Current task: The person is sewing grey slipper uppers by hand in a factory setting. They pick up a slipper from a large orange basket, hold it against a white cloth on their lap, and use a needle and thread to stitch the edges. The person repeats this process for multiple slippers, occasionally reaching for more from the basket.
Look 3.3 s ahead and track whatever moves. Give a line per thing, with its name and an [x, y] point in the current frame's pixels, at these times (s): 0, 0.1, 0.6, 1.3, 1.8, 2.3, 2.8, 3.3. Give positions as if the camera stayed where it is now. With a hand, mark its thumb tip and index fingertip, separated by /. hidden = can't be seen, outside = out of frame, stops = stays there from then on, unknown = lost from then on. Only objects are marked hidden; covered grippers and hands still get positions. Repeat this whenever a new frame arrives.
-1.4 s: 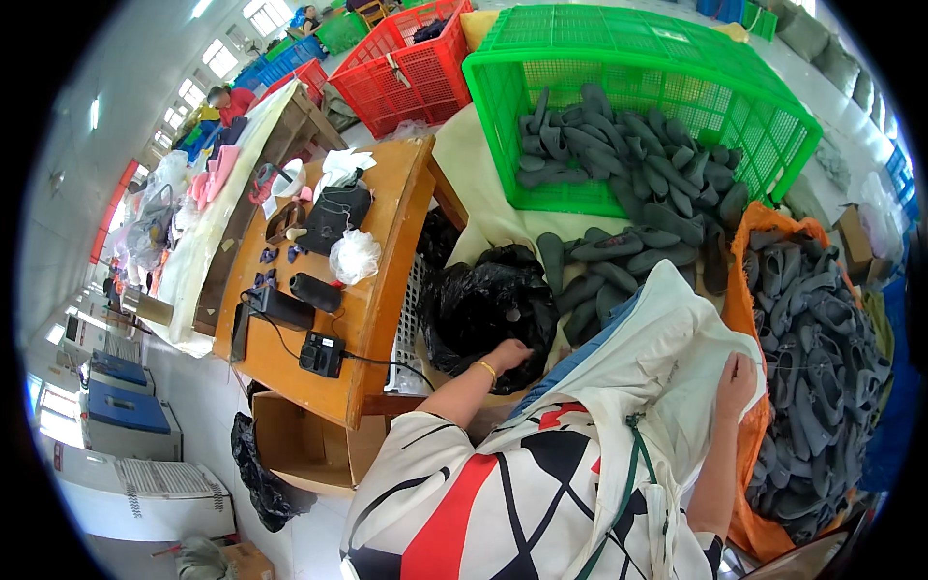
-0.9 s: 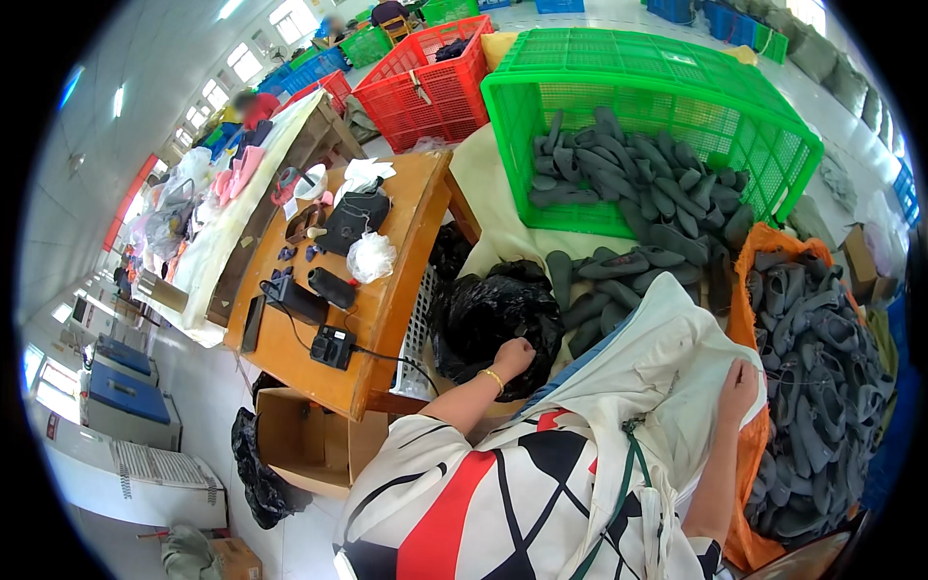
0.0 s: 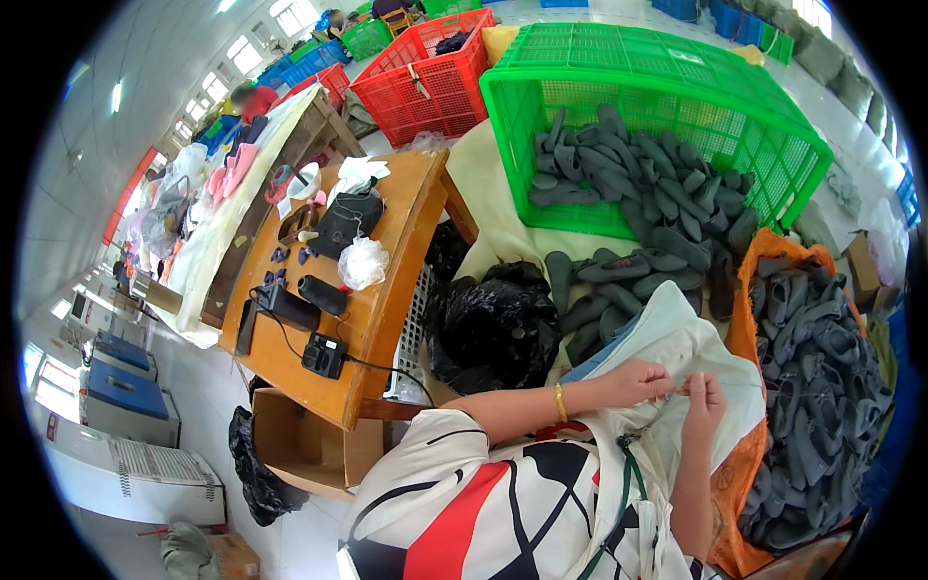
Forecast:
needle with grey thread: [725, 386] [718, 386] [639, 417] [668, 406] [693, 397] [695, 399] [688, 393] [639, 264]
left hand: [669, 386]/[664, 392] [665, 390]/[659, 402] [633, 406]/[627, 417] [641, 412]/[635, 414] [637, 412]/[630, 416] [637, 407]/[628, 412] [664, 386]/[669, 394] [619, 216]/[618, 224]
right hand: [701, 377]/[691, 383] [687, 381]/[677, 386] [640, 406]/[640, 408] [632, 410]/[633, 413] [631, 411]/[631, 413] [645, 407]/[646, 402] [668, 389]/[663, 385] [686, 379]/[676, 374]

